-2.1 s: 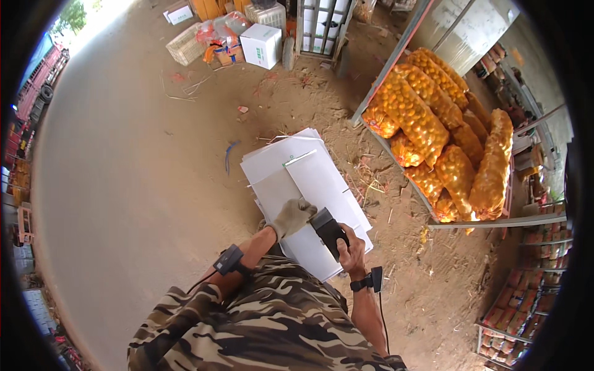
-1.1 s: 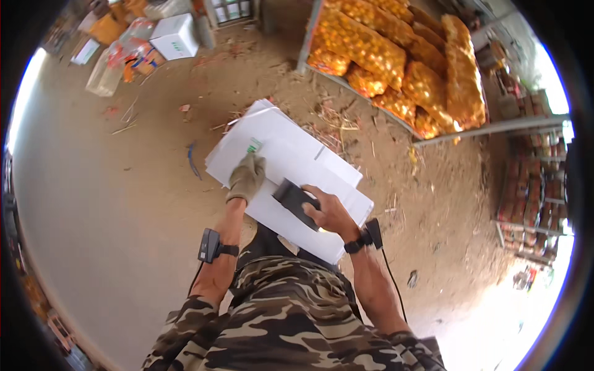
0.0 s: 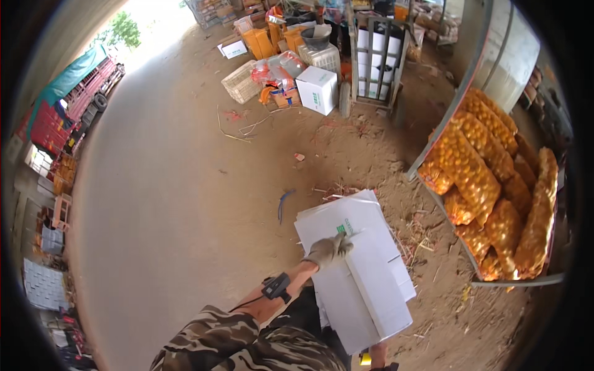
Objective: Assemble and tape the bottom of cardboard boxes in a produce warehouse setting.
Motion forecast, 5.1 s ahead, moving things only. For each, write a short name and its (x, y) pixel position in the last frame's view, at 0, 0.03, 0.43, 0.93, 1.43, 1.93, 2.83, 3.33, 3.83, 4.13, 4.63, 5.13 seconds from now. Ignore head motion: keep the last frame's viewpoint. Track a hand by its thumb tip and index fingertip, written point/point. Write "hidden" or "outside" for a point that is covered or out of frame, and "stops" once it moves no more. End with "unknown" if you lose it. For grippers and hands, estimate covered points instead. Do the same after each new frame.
black and yellow tape dispenser: (366, 358) (367, 358) (340, 268) (390, 312) (381, 333) (378, 336) (372, 344) (385, 290) (420, 275) (417, 249) (413, 262) (414, 262)
white cardboard potato box: (364, 288) (364, 289) (291, 178) (259, 108) (294, 131) (258, 115) stops
white cardboard potato box: (334, 219) (334, 219) (334, 219) (352, 251) (360, 272) (391, 294) (353, 289) (370, 262) (363, 276) (361, 279) (355, 279) (358, 274)
left hand: (345, 243)/(341, 234) (351, 245)/(345, 236) (265, 129)/(250, 112) (309, 237)/(294, 221) (317, 274)/(309, 272) (329, 288)/(324, 289) (326, 260)/(331, 246) (380, 236)/(373, 225) (327, 269)/(333, 252) (326, 291)/(323, 275) (357, 319)/(346, 311) (385, 230)/(377, 207)
right hand: (374, 332)/(376, 328) (374, 334)/(376, 330) (341, 264)/(342, 254) (386, 311)/(385, 306) (388, 320)/(386, 321) (400, 351)/(399, 351) (366, 354)/(370, 342) (359, 308)/(372, 293) (404, 289)/(410, 281) (404, 263)/(410, 256) (400, 274)/(403, 266) (399, 274)/(402, 266)

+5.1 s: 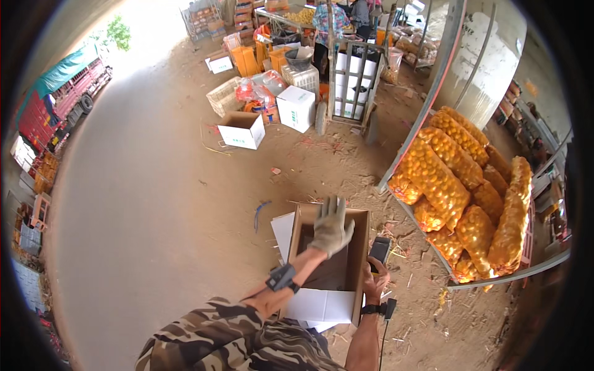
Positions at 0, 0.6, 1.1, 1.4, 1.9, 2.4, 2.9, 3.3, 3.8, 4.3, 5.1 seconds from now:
black and yellow tape dispenser: (379, 253) (353, 258) (355, 257) (340, 263) (330, 279) (325, 277) (326, 265) (324, 266) (312, 354) (302, 349) (335, 338)
white cardboard potato box: (327, 264) (316, 276) (323, 280) (321, 282) (325, 280) (324, 274) (324, 279) (319, 279) (314, 273) (327, 281) (256, 97)
white cardboard potato box: (286, 232) (286, 232) (286, 232) (286, 232) (286, 232) (286, 232) (286, 232) (286, 232) (286, 232) (286, 232) (322, 256)
left hand: (349, 224)/(341, 203) (330, 244)/(330, 232) (332, 222)/(330, 212) (331, 226)/(325, 222) (326, 234)/(321, 234) (329, 255)/(327, 264) (333, 223)/(328, 221) (332, 224)/(330, 222) (335, 222)/(331, 219) (337, 225)/(331, 225) (290, 244)/(275, 237)
right hand: (365, 264)/(368, 259) (331, 271)/(338, 263) (336, 273)/(339, 260) (341, 282)/(340, 276) (328, 296)/(335, 286) (323, 295)/(333, 281) (328, 281)/(333, 267) (326, 281)/(327, 271) (315, 366)/(314, 359) (319, 342)/(315, 340) (338, 335)/(336, 331)

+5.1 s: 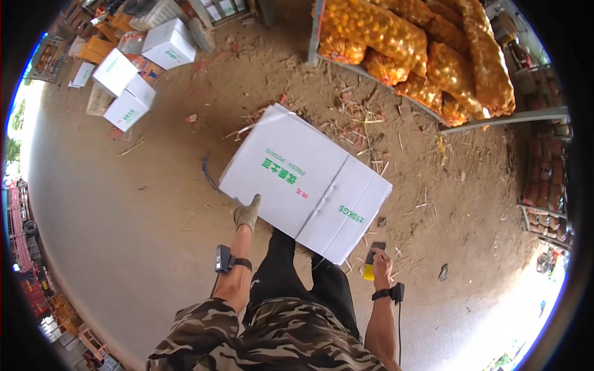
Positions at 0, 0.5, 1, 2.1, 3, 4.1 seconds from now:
black and yellow tape dispenser: (374, 260) (383, 257) hidden (342, 250) (369, 178) (380, 188)
white cardboard potato box: (116, 72) (153, 69) (158, 87) (184, 120) stops
white cardboard potato box: (304, 184) (320, 207) (370, 200) (290, 252) (358, 321) (296, 245)
left hand: (260, 194)/(240, 194) (274, 236)/(276, 236) (298, 207)/(287, 204) (306, 182)/(273, 155) (297, 255)/(283, 218) (297, 143)/(283, 141)
right hand: (375, 255)/(370, 251) (395, 253)/(390, 246) (416, 232)/(407, 227) (336, 279)/(336, 255) (350, 191)/(353, 181) (364, 201)/(367, 191)

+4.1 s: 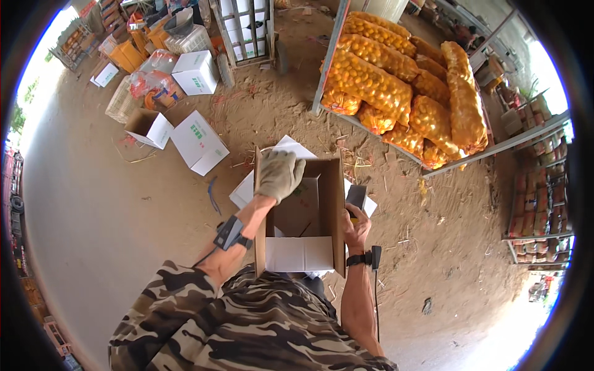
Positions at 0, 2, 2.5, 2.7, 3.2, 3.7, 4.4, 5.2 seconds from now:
black and yellow tape dispenser: (355, 201) (307, 226) (303, 232) (305, 231) (305, 227) (302, 223) (305, 247) (326, 300)
white cardboard potato box: (299, 213) (288, 227) (278, 219) (280, 220) (280, 217) (297, 218) (303, 222) (308, 228)
left hand: (298, 166)/(289, 164) (288, 188)/(284, 183) (289, 204)/(291, 224) (290, 205)/(296, 221) (293, 201)/(288, 204) (286, 171)/(279, 171) (290, 170)/(284, 174) (283, 174)/(274, 176)
right hand: (344, 210)/(346, 204) (319, 242)/(321, 219) (314, 249)/(317, 226) (315, 249)/(319, 225) (315, 244)/(319, 222) (311, 237)/(311, 220) (312, 263)/(309, 247) (327, 282)/(323, 280)

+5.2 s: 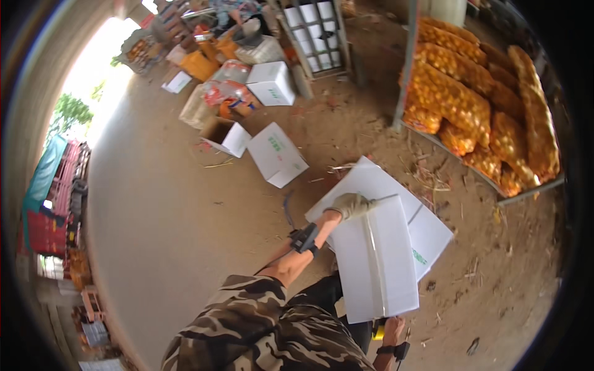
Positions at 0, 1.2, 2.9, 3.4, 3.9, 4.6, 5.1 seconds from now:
black and yellow tape dispenser: (379, 330) (406, 347) hidden hidden (425, 219) (425, 229) (440, 218)
white cardboard potato box: (374, 260) (239, 98) (227, 122) stops
white cardboard potato box: (394, 195) (371, 230) (364, 228) (362, 235) (360, 238) (366, 262) (377, 258)
left hand: (353, 201)/(344, 201) (343, 255)/(332, 265) (392, 250)/(371, 223) (375, 250)/(362, 224) (342, 275)/(338, 248) (369, 308)/(373, 294) (381, 327)/(377, 320)
right hand: (383, 312)/(380, 309) (412, 347)/(411, 343) (396, 280)/(395, 272) (398, 279)/(400, 271) (419, 227)/(420, 219) (410, 238)/(413, 233) (421, 228)/(422, 225)

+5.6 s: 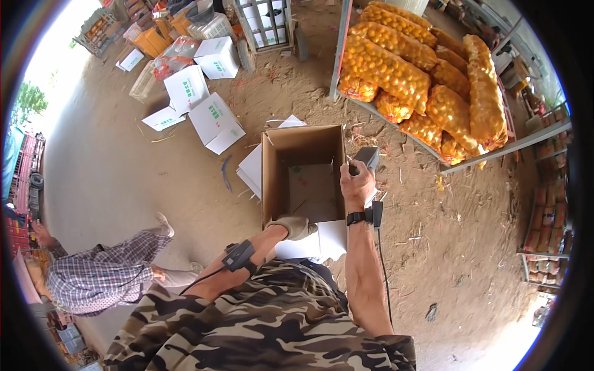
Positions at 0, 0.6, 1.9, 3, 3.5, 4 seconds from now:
black and yellow tape dispenser: (366, 161) (371, 161) (328, 181) (307, 199) (306, 204) (307, 181)
left hand: (318, 230)/(309, 232) (319, 138)/(309, 125) (313, 149)/(308, 143) (300, 144)/(294, 159) (300, 180)/(302, 187) (306, 139)/(302, 141)
right hand: (349, 166)/(355, 163) (354, 169)/(359, 166) (333, 200)/(348, 178) (314, 214)/(319, 202) (313, 218)/(318, 206) (313, 194)/(320, 180)

